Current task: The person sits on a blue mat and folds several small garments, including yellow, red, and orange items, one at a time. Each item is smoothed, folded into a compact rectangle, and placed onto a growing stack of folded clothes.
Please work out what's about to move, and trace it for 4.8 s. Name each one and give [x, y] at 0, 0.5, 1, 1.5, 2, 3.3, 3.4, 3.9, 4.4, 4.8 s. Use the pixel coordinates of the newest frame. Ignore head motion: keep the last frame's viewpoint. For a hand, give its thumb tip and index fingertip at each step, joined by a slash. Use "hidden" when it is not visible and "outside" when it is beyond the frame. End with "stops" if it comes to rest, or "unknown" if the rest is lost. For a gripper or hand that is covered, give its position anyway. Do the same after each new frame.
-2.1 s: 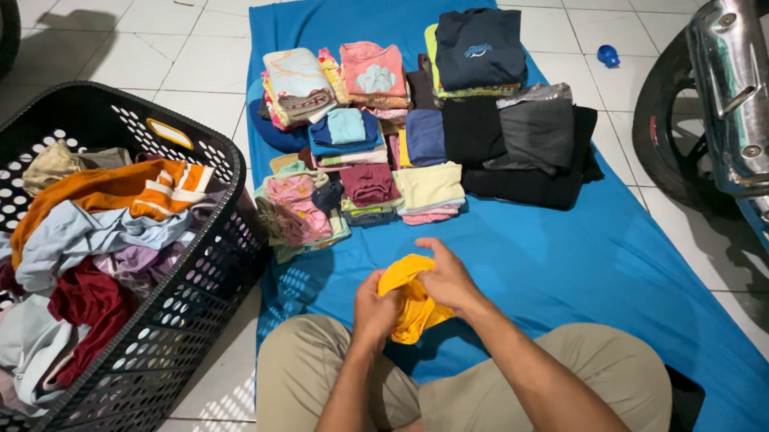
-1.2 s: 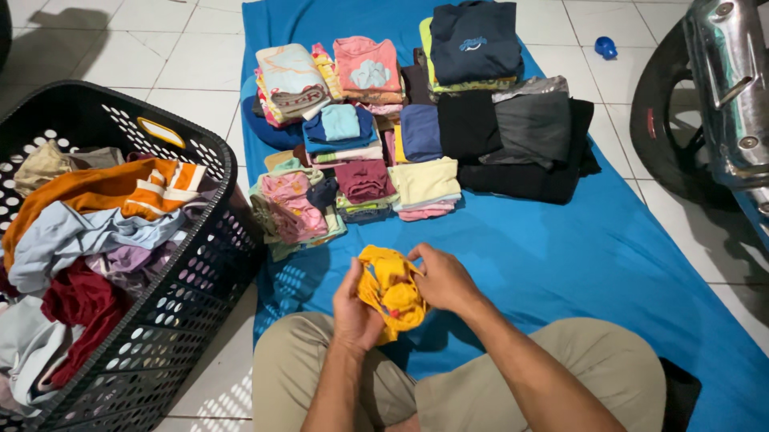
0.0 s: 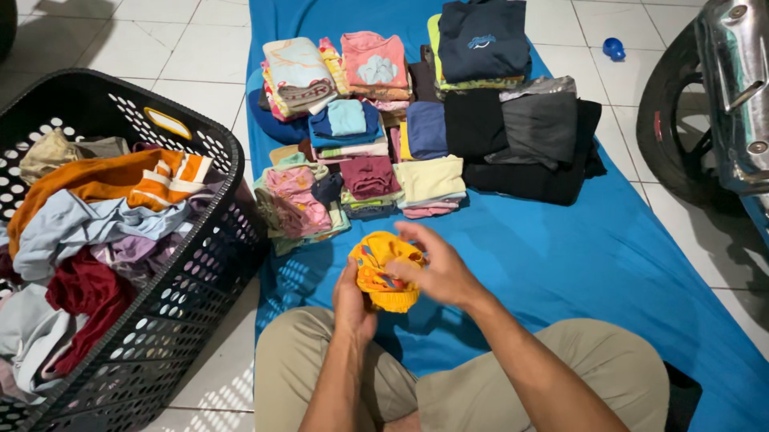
yellow printed shorts: [387, 271] [430, 258] [405, 269] [392, 268] [434, 265] [409, 282] [407, 282] [417, 275] [397, 292] [407, 276]
left hand: [349, 257]/[368, 248] [385, 260]/[381, 262] [368, 260]/[374, 261] [405, 278]/[374, 252] [391, 264]/[388, 265] [401, 278]/[401, 259] [389, 274]/[392, 255] [411, 292]/[401, 261] [383, 271]/[383, 248] [385, 270]/[389, 257]
right hand: [398, 267]/[402, 235] [486, 199]/[477, 202] [436, 231]/[452, 200] [419, 257]/[419, 250] [443, 217]/[435, 220] [416, 248]/[412, 243] [417, 249]/[413, 243] [434, 222]/[432, 219] [407, 274]/[406, 261] [428, 235]/[418, 234]

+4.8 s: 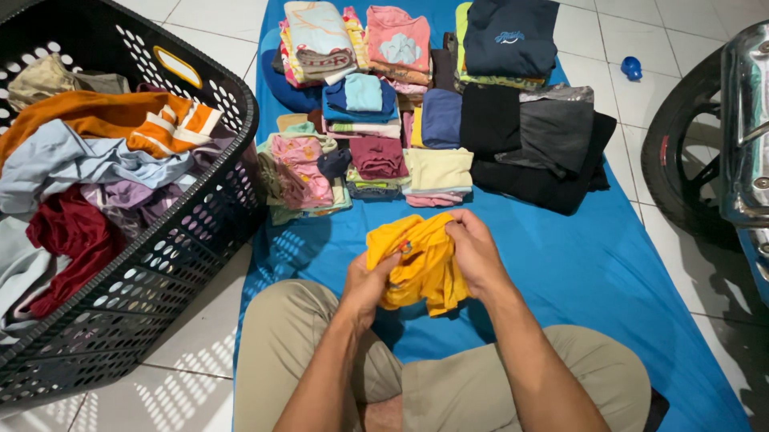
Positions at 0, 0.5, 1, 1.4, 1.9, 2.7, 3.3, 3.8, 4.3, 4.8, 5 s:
yellow printed shorts: [421, 262] [392, 262] [410, 249] [415, 249] [415, 257] [431, 260] [431, 253] [466, 225] [479, 232] [476, 239] [475, 231]
left hand: [400, 253]/[404, 240] [355, 235]/[392, 231] [338, 228]/[346, 225] [367, 237]/[362, 218] [426, 293]/[426, 257] [399, 258]/[392, 247] [380, 239]/[397, 222] [412, 178]/[416, 164] [450, 196]/[444, 157] [433, 174]/[403, 180] [437, 193]/[416, 173]
right hand: [447, 222]/[437, 220] [424, 225]/[414, 245] [511, 194]/[500, 190] [496, 204]/[518, 189] [422, 243]/[411, 236] [479, 229]/[457, 221] [503, 223]/[477, 222] [531, 211]/[506, 212] [537, 226]/[521, 234] [519, 229]/[523, 232] [522, 213]/[521, 210]

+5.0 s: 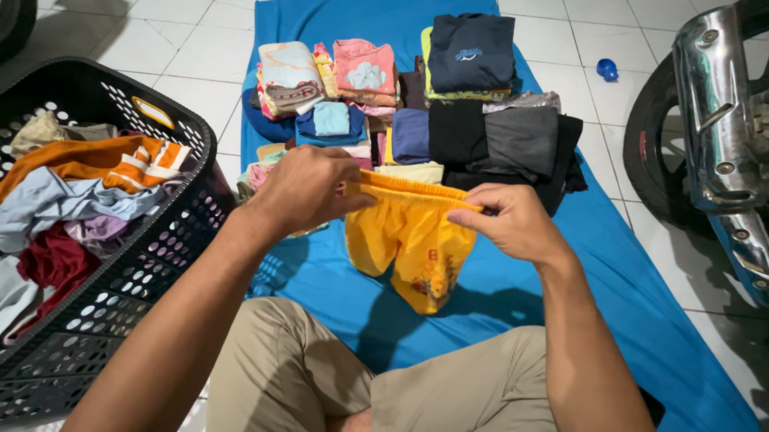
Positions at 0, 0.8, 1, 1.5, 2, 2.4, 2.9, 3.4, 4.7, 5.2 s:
yellow printed shorts: [411, 238] [411, 242] [422, 250] [406, 244] [395, 237] [406, 231] [396, 268] [424, 223] [405, 220] [397, 240]
left hand: [368, 205]/[349, 189] [407, 198]/[403, 191] [401, 212]/[389, 206] [400, 195]/[387, 199] [388, 171]/[377, 171] [413, 204]/[393, 154] [427, 229]/[421, 222] [357, 209]/[365, 222] [335, 205]/[327, 198] [336, 254]/[348, 227]
right hand: [455, 217]/[457, 214] [466, 182]/[465, 171] [453, 190]/[453, 178] [426, 204]/[429, 191] [409, 213]/[415, 181] [425, 209]/[421, 189] [426, 223]/[432, 195] [442, 195]/[449, 175] [475, 175]/[483, 167] [484, 179]/[474, 178]

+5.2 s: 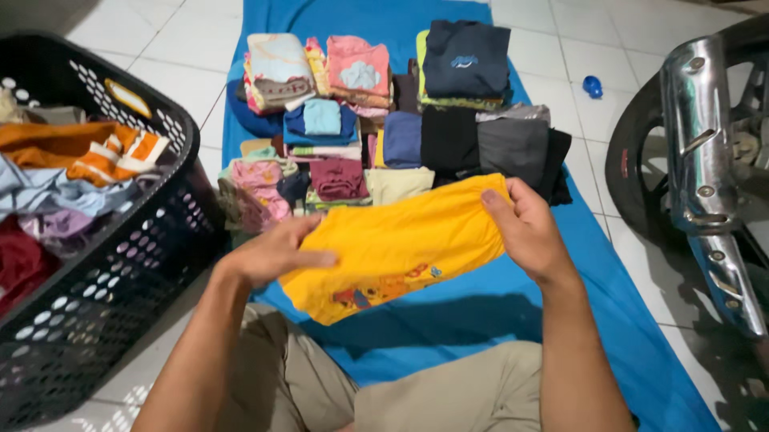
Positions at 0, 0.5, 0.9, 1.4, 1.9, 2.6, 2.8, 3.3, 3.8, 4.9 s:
yellow printed shorts: [394, 248] [399, 269] [404, 265] [399, 268] [372, 273] [368, 270] [367, 271] [361, 275] [357, 276] [295, 243]
black perforated laundry basket: [94, 223] [94, 223] [94, 223] [94, 223] [94, 223] [94, 223] [94, 223] [94, 223] [76, 229] [35, 229]
left hand: [331, 260]/[344, 232] [341, 252]/[321, 226] [394, 309]/[399, 271] [397, 270]/[392, 258] [371, 263]/[354, 255] [392, 283]/[386, 256] [392, 289]/[383, 258] [316, 234]/[289, 232] [219, 219]/[194, 211] [307, 229]/[320, 218]
right hand: [486, 192]/[474, 190] [459, 246]/[471, 251] [469, 241]/[484, 254] [452, 245]/[467, 241] [412, 245]/[415, 250] [398, 264]/[410, 244] [395, 262]/[408, 248] [378, 272]/[381, 266] [372, 270]/[370, 255] [337, 234]/[336, 213]

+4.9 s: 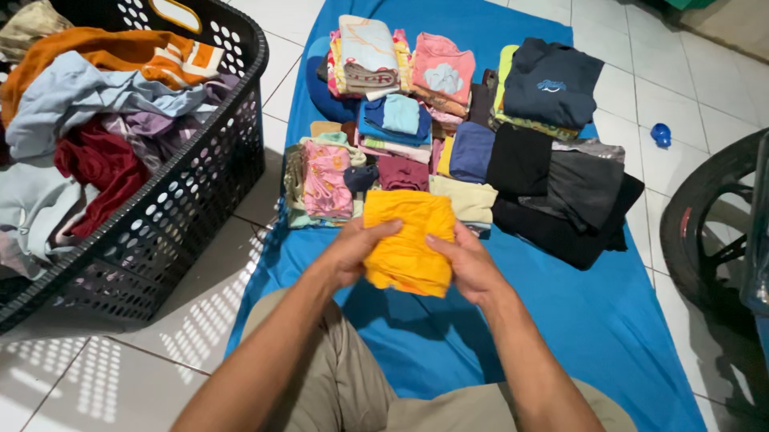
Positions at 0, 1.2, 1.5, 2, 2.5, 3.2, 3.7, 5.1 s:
yellow printed shorts: [408, 241] [318, 153] [318, 164] [316, 161] [265, 166] stops
dark red garment: [101, 168] [101, 168] [101, 168] [101, 168] [101, 168] [101, 168] [129, 170] [128, 119]
small dark navy sock bundle: [359, 178] [391, 140] [370, 139] [363, 159] [360, 161] [354, 165] stops
left hand: [399, 226]/[409, 216] [347, 170]/[341, 136] [358, 193]/[346, 156] [352, 195]/[337, 155] [307, 111]/[310, 94] [19, 166]/[25, 156] [89, 216]/[98, 200] [101, 117]/[79, 100]
right hand: [428, 237]/[424, 214] [387, 140]/[396, 131] [370, 151]/[367, 131] [355, 184]/[356, 166] [308, 115]/[299, 71] [185, 182]/[175, 169] [192, 177]/[154, 163] [116, 154]/[131, 76]

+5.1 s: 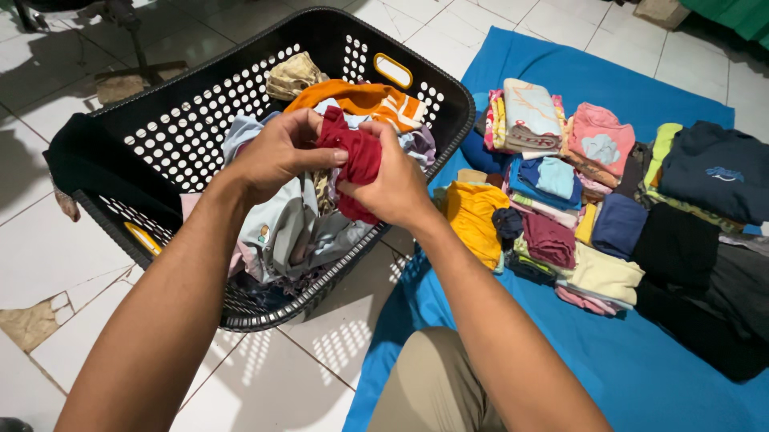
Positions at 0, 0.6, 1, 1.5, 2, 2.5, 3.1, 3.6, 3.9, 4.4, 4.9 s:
dark red garment: [352, 158] [349, 164] [346, 165] [342, 166] [335, 168] [348, 196] [345, 206] [335, 202] [334, 204] [332, 206] [328, 207]
left hand: [340, 156]/[327, 140] [311, 112]/[316, 115] [325, 122]/[326, 129] [266, 93]/[270, 100] [260, 91]/[266, 102] [343, 150]/[341, 156] [350, 196]/[354, 168] [335, 180]/[334, 120] [330, 187]/[338, 119] [333, 185]/[339, 138] [328, 156]/[329, 150]
right hand: [338, 186]/[365, 126] [342, 179]/[363, 137] [342, 181]/[361, 135] [342, 180]/[357, 142] [342, 180]/[350, 150] [340, 170]/[350, 145] [356, 151]/[355, 152] [346, 166]/[354, 133] [343, 170]/[340, 140] [350, 165]/[356, 164] [350, 168]/[352, 162]

